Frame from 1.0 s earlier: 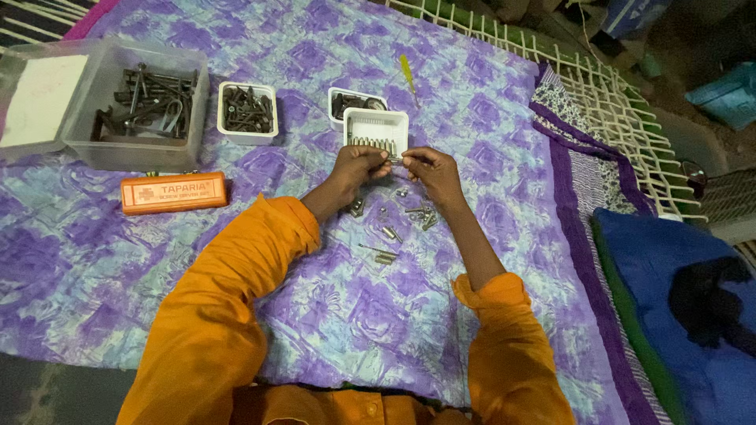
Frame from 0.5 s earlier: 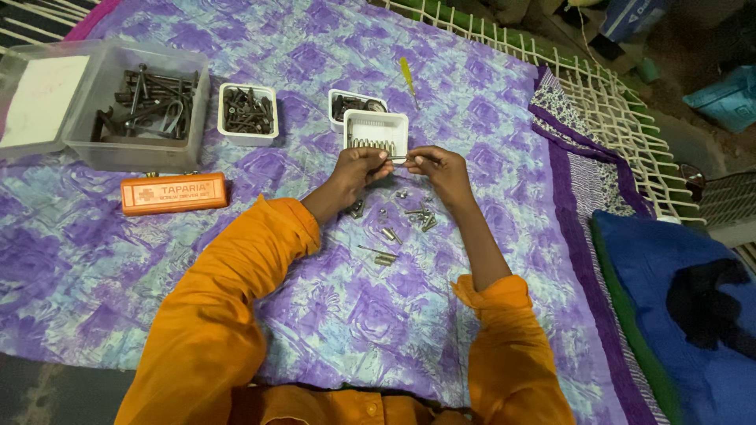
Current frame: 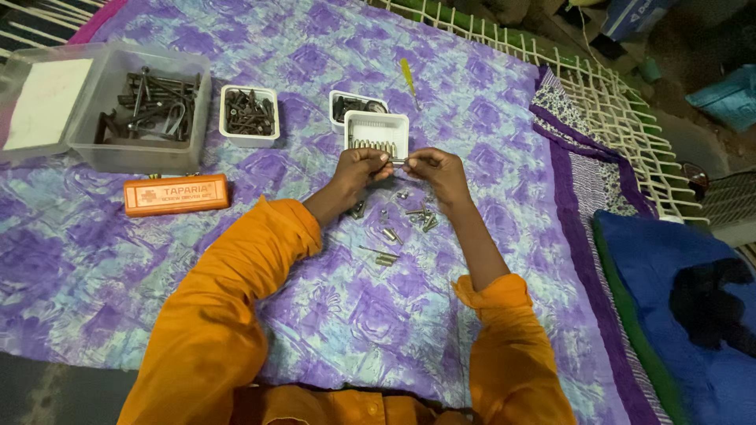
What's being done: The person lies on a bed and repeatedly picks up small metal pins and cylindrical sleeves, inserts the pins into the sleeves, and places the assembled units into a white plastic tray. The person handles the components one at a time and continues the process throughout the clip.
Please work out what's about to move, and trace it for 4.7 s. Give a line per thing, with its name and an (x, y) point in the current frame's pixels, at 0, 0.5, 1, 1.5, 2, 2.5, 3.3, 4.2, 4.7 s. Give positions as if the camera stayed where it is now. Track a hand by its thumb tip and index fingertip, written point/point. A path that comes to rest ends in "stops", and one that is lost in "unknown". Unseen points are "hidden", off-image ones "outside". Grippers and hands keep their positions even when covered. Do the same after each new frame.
cylindrical metal sleeve: (389, 234) (389, 234) (389, 234) (389, 234) (389, 234) (389, 234) (392, 234) (406, 162) (401, 168)
right hand: (412, 161)/(410, 157) (411, 162)/(406, 159) (405, 169)/(406, 157) (400, 170)/(403, 161) (402, 172)/(404, 165) (402, 167)/(406, 162) (399, 243)/(394, 228) (416, 171)/(414, 159) (406, 173)/(404, 160)

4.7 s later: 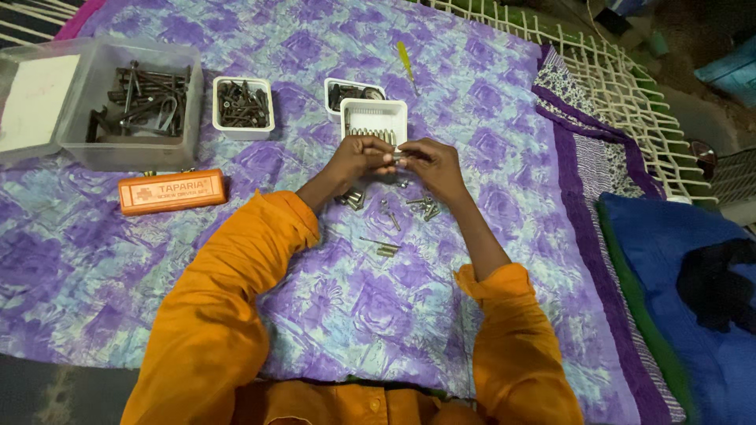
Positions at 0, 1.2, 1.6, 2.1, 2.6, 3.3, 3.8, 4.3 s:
thin metal pin: (392, 157) (385, 137) (386, 135) (389, 144) (389, 157) (392, 164) stops
cylindrical metal sleeve: (398, 157) (384, 137) (384, 136) (389, 144) (388, 157) (393, 164) stops
small metal nut: hidden hidden hidden (402, 184) (409, 166) stops
left hand: (388, 156)/(393, 151) (374, 137)/(384, 131) (376, 137)/(386, 129) (381, 146)/(391, 134) (381, 158)/(389, 150) (384, 164)/(392, 156) stops
right hand: (403, 162)/(401, 149) (396, 162)/(387, 153) (395, 195)/(389, 192) (409, 185)/(399, 176) (411, 171)/(411, 161) (406, 167)/(406, 156) (408, 164)/(408, 156) (409, 151)/(409, 167)

